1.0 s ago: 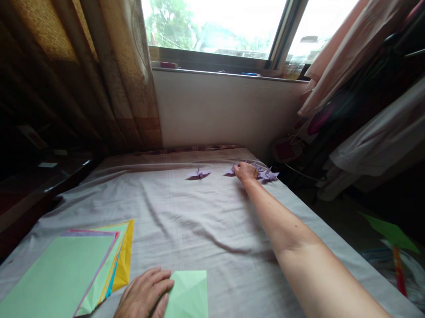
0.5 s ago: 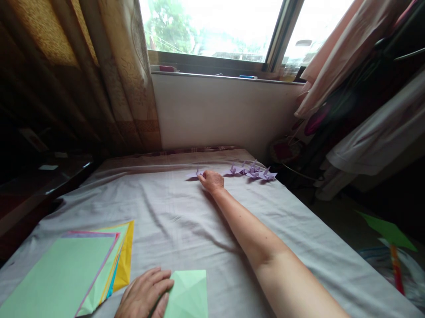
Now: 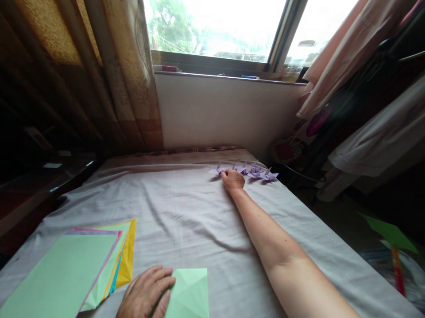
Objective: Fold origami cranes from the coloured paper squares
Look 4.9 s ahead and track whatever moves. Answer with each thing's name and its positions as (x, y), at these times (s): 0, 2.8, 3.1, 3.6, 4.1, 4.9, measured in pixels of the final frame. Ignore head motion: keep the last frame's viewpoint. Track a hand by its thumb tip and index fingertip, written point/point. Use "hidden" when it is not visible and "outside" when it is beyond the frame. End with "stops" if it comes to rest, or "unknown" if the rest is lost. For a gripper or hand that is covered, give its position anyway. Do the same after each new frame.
light green folded paper: (189, 293) (189, 293) (189, 293) (189, 293) (187, 293) (175, 300)
left hand: (169, 297)/(173, 280) (168, 296)/(173, 280) (168, 298)/(173, 282) (168, 296)/(172, 282) (169, 299)/(175, 281) outside
right hand: (222, 172)/(223, 175) (239, 171)/(238, 172) (237, 171)/(239, 172) (240, 197)/(236, 198) (217, 272)/(210, 266) (206, 291)/(203, 266)

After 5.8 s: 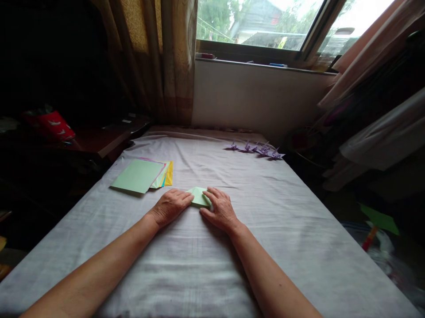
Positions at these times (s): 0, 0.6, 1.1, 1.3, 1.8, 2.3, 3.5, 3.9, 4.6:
light green folded paper: (198, 197) (190, 199) (191, 199) (188, 200) (185, 204) stops
left hand: (187, 200)/(192, 200) (186, 212)/(190, 207) (189, 215)/(190, 207) (188, 213)/(188, 210) (177, 217)/(183, 216) (178, 216)/(177, 218) (183, 222)/(189, 211) (183, 222)/(189, 212) (183, 231)/(188, 214)
right hand: (202, 209)/(202, 193) (197, 212)/(193, 213) (207, 206)/(203, 207) (199, 212)/(196, 214) (195, 219)/(191, 213) (191, 214)/(190, 213) (188, 207)/(192, 209) (189, 208)/(192, 209) (192, 208)/(191, 207)

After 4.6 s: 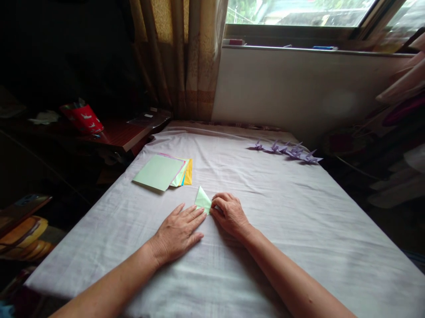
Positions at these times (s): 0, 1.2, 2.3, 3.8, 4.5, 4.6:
light green folded paper: (203, 201) (200, 199) (217, 203) (220, 205) stops
left hand: (203, 234)/(208, 216) (196, 215)/(196, 217) (207, 222)/(207, 203) (224, 228)/(223, 212) stops
right hand: (212, 209)/(211, 209) (206, 202)/(207, 196) (215, 227)/(215, 204) (228, 221)/(228, 200) (233, 214)/(231, 199) (233, 212)/(231, 197)

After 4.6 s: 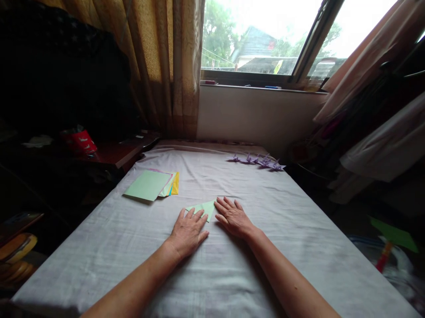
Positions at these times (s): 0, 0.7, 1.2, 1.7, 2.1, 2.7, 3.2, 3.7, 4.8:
light green folded paper: (205, 209) (203, 209) (203, 207) (204, 208) (206, 208) (209, 209) (207, 209) (207, 210) (210, 201)
left hand: (208, 232)/(208, 217) (205, 230)/(207, 217) (205, 229)/(206, 215) (192, 226)/(195, 215) (201, 209)/(201, 207) (205, 210)/(208, 202) (202, 209)/(203, 204) (203, 209)/(204, 205) (207, 202)/(205, 204)
right hand: (215, 216)/(214, 204) (208, 224)/(205, 210) (209, 224)/(201, 220) (209, 223)/(203, 223) (208, 224)/(203, 222) (218, 210)/(214, 203) (214, 214)/(212, 205) (216, 214)/(214, 199) (220, 208)/(223, 193)

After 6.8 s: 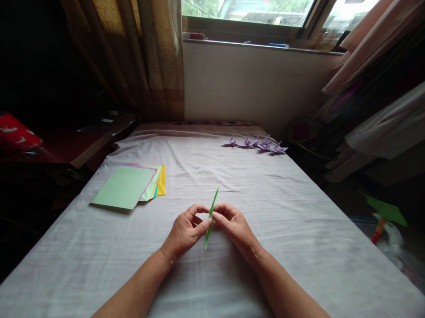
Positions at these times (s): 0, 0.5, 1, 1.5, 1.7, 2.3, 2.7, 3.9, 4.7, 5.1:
light green folded paper: (211, 217) (210, 216) (210, 216) (209, 216) (209, 215) (208, 215) (206, 216) (208, 216) (202, 210) (199, 207)
left hand: (213, 220)/(209, 215) (212, 219)/(209, 214) (211, 217)/(206, 213) (211, 217)/(208, 213) (209, 216)/(207, 211) (206, 219)/(204, 202) (200, 217)/(204, 199) (204, 214)/(209, 201) (196, 211)/(202, 210) (198, 208)/(199, 199)
right hand: (212, 213)/(213, 212) (211, 213)/(212, 213) (212, 212)/(212, 213) (211, 212)/(212, 213) (213, 212)/(212, 214) (214, 217)/(211, 221) (214, 216)/(210, 220) (214, 213)/(215, 206) (219, 211)/(214, 202) (209, 220)/(206, 218)

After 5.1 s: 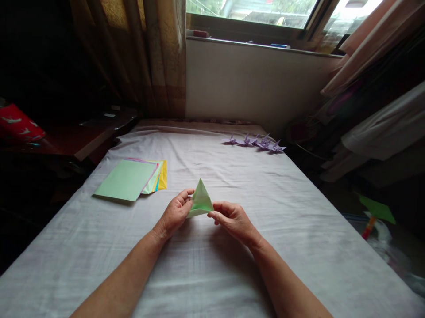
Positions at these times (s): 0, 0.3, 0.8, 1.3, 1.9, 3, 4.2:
left hand: (200, 201)/(200, 194) (193, 198)/(192, 195) (203, 207)/(203, 202) (202, 202)/(205, 202) (206, 212)/(204, 211) (203, 205)/(197, 187) (208, 231)/(210, 207)
right hand: (210, 213)/(206, 211) (211, 207)/(209, 210) (210, 206)/(209, 209) (208, 212)/(203, 206) (209, 215)/(205, 214) (213, 206)/(211, 203) (212, 222)/(206, 217)

